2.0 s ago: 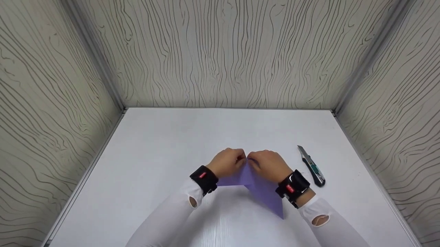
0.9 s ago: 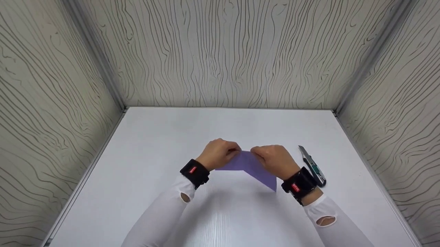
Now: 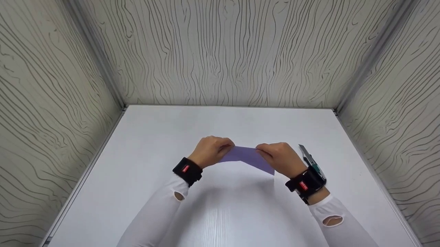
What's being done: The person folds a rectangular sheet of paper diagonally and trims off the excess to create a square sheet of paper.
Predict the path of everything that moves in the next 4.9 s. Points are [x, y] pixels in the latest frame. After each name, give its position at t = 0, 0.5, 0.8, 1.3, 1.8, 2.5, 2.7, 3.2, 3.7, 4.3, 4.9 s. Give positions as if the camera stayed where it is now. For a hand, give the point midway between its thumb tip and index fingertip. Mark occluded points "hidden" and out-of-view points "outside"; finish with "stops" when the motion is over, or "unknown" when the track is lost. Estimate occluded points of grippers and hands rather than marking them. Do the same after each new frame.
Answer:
purple paper sheet: [246, 155] [246, 159] [245, 159] [244, 160] [244, 165] [245, 166] [244, 170] [242, 180] [247, 165] [248, 168] [248, 169]
left hand: [238, 154] [237, 156] [235, 155] [232, 155] [228, 154] [223, 152] [223, 154] [225, 156] [230, 150] [246, 196] [244, 200]
right hand: [262, 158] [263, 158] [265, 155] [268, 158] [269, 155] [274, 157] [272, 162] [262, 177] [269, 165] [268, 174] [275, 166]

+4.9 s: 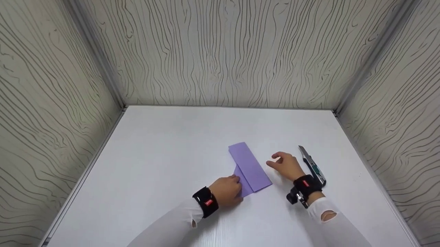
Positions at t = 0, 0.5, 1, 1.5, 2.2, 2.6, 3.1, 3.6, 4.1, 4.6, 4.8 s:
purple paper sheet: [247, 170] [245, 168] [245, 168] [244, 168] [241, 166] [238, 163] [236, 160] [234, 160] stops
utility knife: [313, 166] [313, 166] [310, 162] [309, 162] [288, 162] [270, 171] [260, 184] [262, 180] [269, 176] stops
left hand: [243, 201] [242, 198] [243, 197] [243, 196] [242, 194] [240, 191] [239, 188] [237, 191] [237, 193] [236, 194] [241, 190]
right hand: [275, 167] [306, 161] [316, 177] [316, 175] [291, 169] [278, 181] [268, 195] [272, 191] [278, 187] stops

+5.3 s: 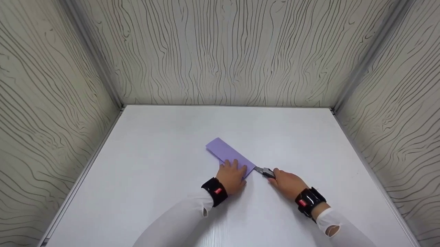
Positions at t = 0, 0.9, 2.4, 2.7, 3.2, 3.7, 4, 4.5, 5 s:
utility knife: [268, 173] [266, 176] [261, 182] [259, 184] [258, 183] [259, 182] stops
left hand: [251, 179] [243, 186] [242, 179] [238, 177] stops
right hand: [277, 185] [276, 187] [270, 193] [267, 195] [268, 194] stops

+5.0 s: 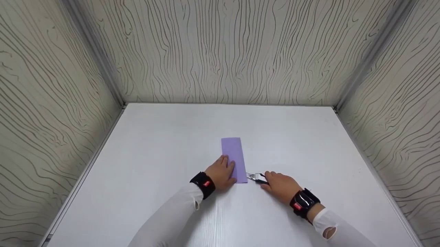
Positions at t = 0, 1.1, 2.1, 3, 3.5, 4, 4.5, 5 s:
purple paper sheet: [234, 159] [234, 159] [234, 159] [235, 160] [235, 160] [234, 160] [235, 161] [237, 168]
utility knife: [261, 178] [258, 175] [259, 172] [258, 169] [257, 167] [257, 165] [257, 166] [258, 175]
left hand: [239, 176] [239, 176] [239, 175] [239, 176] [240, 176] [239, 175] [240, 178] [240, 185]
right hand: [269, 189] [267, 185] [267, 182] [266, 178] [266, 177] [265, 176] [265, 177] [266, 185]

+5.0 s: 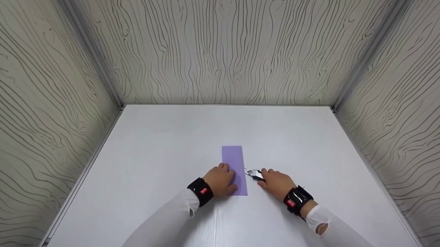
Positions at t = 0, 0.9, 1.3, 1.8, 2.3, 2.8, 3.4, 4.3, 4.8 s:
utility knife: [257, 175] [257, 174] [256, 172] [255, 171] [256, 169] [255, 167] [255, 165] [256, 162] [254, 161]
right hand: [266, 185] [265, 183] [264, 182] [263, 181] [264, 180] [263, 177] [263, 175] [264, 173] [262, 171]

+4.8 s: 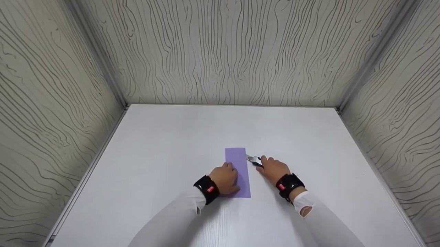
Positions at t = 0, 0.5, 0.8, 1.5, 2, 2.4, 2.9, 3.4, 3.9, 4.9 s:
purple paper sheet: [240, 172] [241, 173] [243, 179] [243, 180] [243, 180] [244, 181] [244, 180] [243, 179] [243, 176] [235, 178]
utility knife: [258, 162] [258, 163] [258, 169] [257, 168] [256, 165] [257, 164] [258, 163] [262, 162] [284, 156] [302, 157]
left hand: [241, 186] [241, 189] [244, 183] [245, 184] [245, 184] [244, 184] [244, 184] [244, 182] [245, 179] [225, 196]
right hand: [266, 172] [265, 173] [266, 179] [265, 177] [264, 175] [264, 174] [265, 173] [270, 173] [293, 167] [312, 166]

